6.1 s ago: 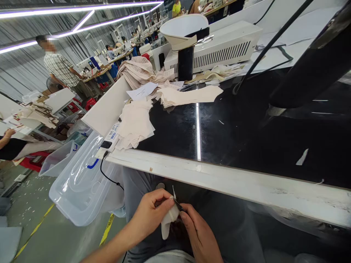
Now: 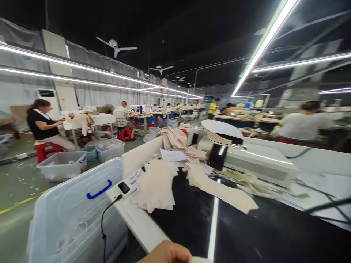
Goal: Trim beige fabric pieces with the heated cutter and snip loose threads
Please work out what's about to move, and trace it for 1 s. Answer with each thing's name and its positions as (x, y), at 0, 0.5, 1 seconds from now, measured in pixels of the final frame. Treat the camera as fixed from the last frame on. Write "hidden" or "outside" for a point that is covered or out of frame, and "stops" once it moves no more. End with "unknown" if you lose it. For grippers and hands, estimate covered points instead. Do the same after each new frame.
beige fabric piece: hidden (208, 210) (221, 193)

